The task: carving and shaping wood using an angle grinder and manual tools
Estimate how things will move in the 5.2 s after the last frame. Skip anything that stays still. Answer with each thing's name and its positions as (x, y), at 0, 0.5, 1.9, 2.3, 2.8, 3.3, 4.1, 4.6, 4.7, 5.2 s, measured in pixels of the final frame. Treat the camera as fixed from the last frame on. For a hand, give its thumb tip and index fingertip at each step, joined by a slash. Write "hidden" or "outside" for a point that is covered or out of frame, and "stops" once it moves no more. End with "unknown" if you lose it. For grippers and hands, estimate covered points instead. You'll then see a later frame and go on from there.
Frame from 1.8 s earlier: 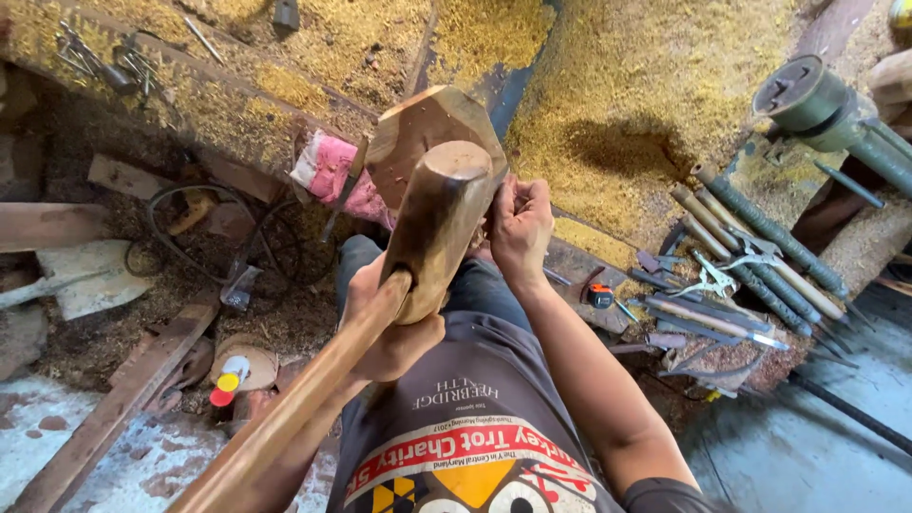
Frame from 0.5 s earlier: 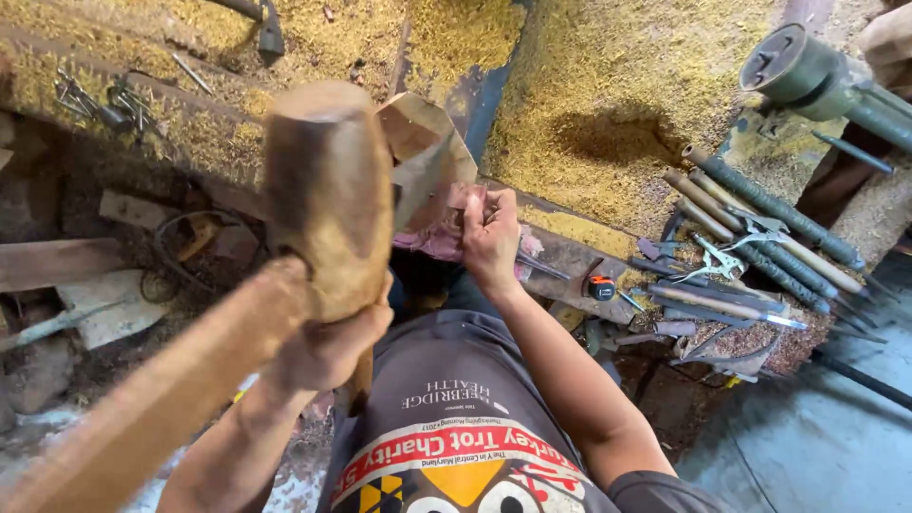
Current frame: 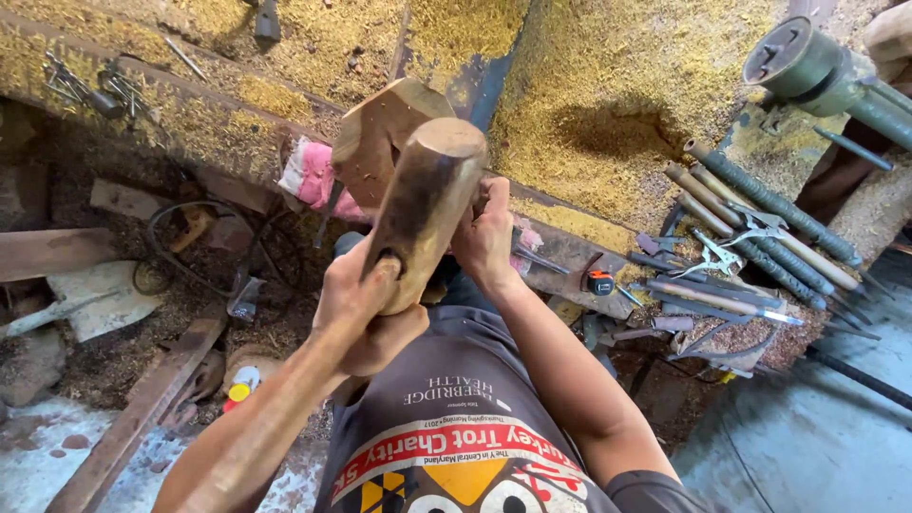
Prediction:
wooden-handled hand axe: (418, 228) (374, 316) (418, 259) (383, 305) (415, 255) (371, 220) (401, 228) (367, 306) (410, 223) (226, 215)
left hand: (418, 301)/(424, 243) (363, 295)/(366, 280) (414, 309)/(426, 263) (368, 275)/(395, 286) (399, 290)/(420, 261) (394, 298)/(395, 276) (410, 298)/(407, 260) (392, 282)/(399, 259) (402, 290)/(406, 267) (284, 281)/(297, 244)
right hand: (461, 189)/(478, 190) (468, 210)/(471, 213) (470, 194)/(485, 189) (473, 200)/(476, 196) (477, 183)/(482, 186) (464, 189)/(473, 194) (463, 193)/(471, 199) (465, 197)/(473, 196) (468, 199)/(475, 200) (482, 215)/(481, 215)

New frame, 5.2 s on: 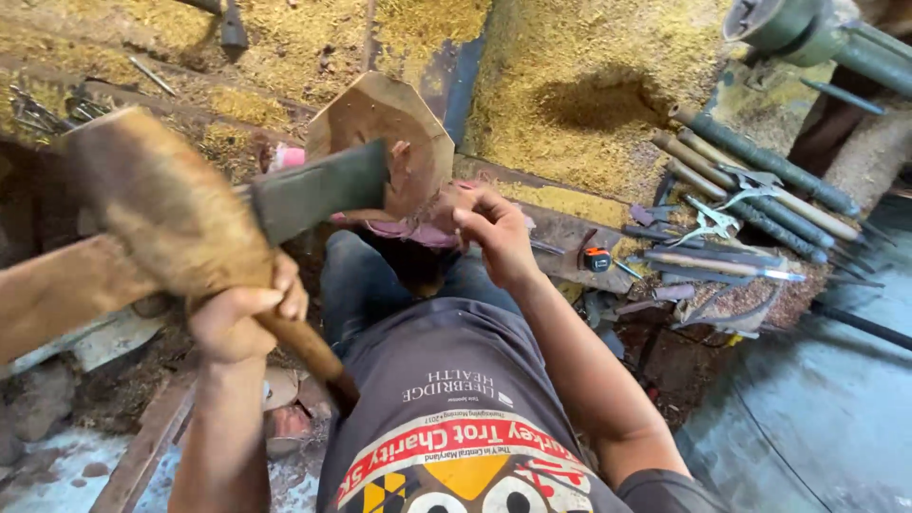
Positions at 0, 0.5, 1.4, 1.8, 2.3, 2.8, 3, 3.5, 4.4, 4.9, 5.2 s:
wooden-handled hand axe: (200, 235) (296, 273) (339, 225) (362, 291) (380, 203) (369, 227) (382, 222) (377, 222) (274, 197) (384, 232) (373, 223)
small reddish wooden wedge: (453, 208) (449, 182) (455, 173) hidden hidden hidden hidden hidden (444, 185) hidden hidden
left hand: (266, 295)/(277, 257) (333, 326)/(325, 297) (367, 307)/(363, 265) (355, 314)/(360, 237) (386, 287)/(384, 234) (370, 312)/(365, 231) (379, 309)/(386, 232) (384, 295)/(394, 253) (336, 281)/(338, 247) (382, 304)/(386, 242) (376, 305)/(382, 244)
right hand: (464, 209)/(464, 208) (454, 181)/(455, 160) (445, 164)/(452, 162) (448, 171)/(456, 169) (455, 167)/(458, 168) (454, 178)/(458, 180) (446, 177)/(460, 177) (454, 186)/(459, 180) (452, 186)/(460, 177) (444, 176)/(458, 183) (440, 174)/(453, 173)

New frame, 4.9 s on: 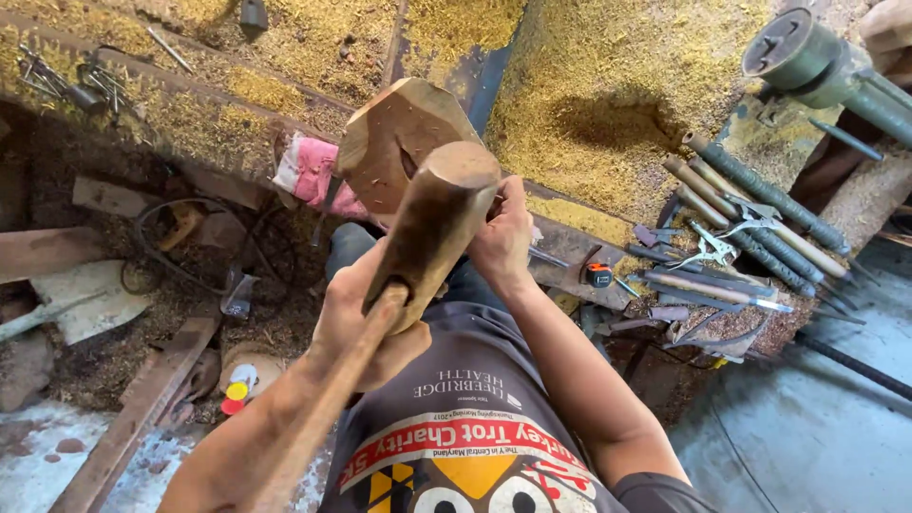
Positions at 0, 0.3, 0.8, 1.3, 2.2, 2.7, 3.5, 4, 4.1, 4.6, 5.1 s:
wooden-handled hand axe: (428, 245) (416, 234) (386, 200) (414, 214) (401, 281) (369, 179) (432, 204) (430, 181) (417, 176) (122, 168) (175, 169)
small reddish wooden wedge: hidden hidden hidden hidden hidden (469, 191) (471, 185) (472, 182) (476, 187) (480, 166) hidden
left hand: (421, 317)/(430, 255) (413, 316)/(424, 256) (405, 295)/(402, 257) (421, 305)/(423, 217) (404, 272)/(423, 253) (390, 263)/(392, 227) (424, 286)/(433, 223) (416, 270)/(418, 235) (401, 265)/(402, 235) (177, 204)/(201, 197) (173, 176)/(187, 179)
right hand: (475, 187)/(487, 194) (471, 184)/(483, 184) (473, 172)/(480, 180) (459, 194)/(473, 176) (488, 190)/(490, 190) (483, 185)/(487, 184) (480, 175)/(484, 186) (480, 177)/(481, 177) (485, 184)/(486, 178) (491, 164)/(495, 152) (413, 284)/(420, 265)

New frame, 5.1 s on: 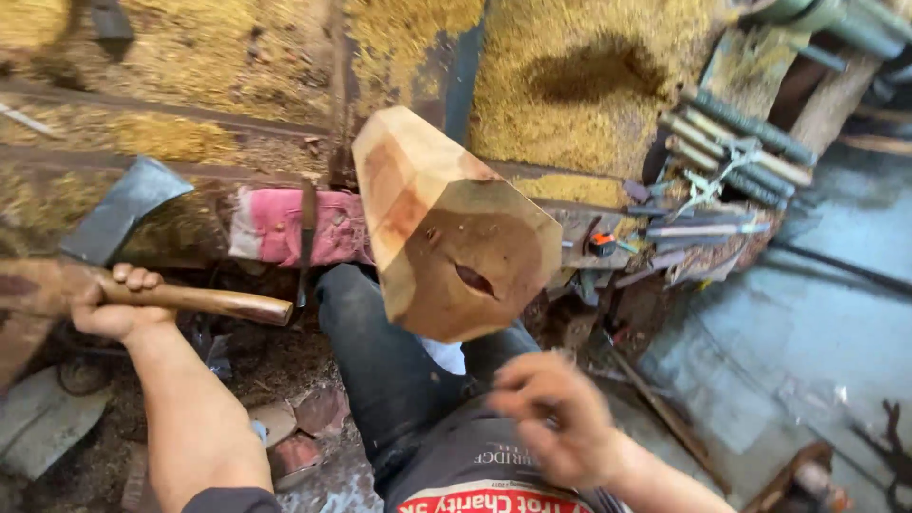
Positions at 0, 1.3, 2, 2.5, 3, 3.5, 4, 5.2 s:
wooden-handled hand axe: (88, 282) (149, 251) stops
heavy steel hammer: hidden hidden hidden (655, 301) (578, 270) (666, 280) (667, 281) (558, 277)
left hand: (87, 285)/(107, 281) (391, 282)/(330, 244) (498, 284)/(461, 243) (384, 272)/(362, 241) (383, 265)/(371, 240) (386, 261)/(376, 238) (386, 265)/(376, 244) (395, 255)/(383, 233)
right hand: (517, 422)/(520, 399) (483, 292)/(521, 243) (539, 246)/(538, 224) (615, 315)/(614, 310) (581, 321)/(577, 294) (617, 325)/(609, 313) (598, 297)/(602, 286) (562, 313)/(558, 282)

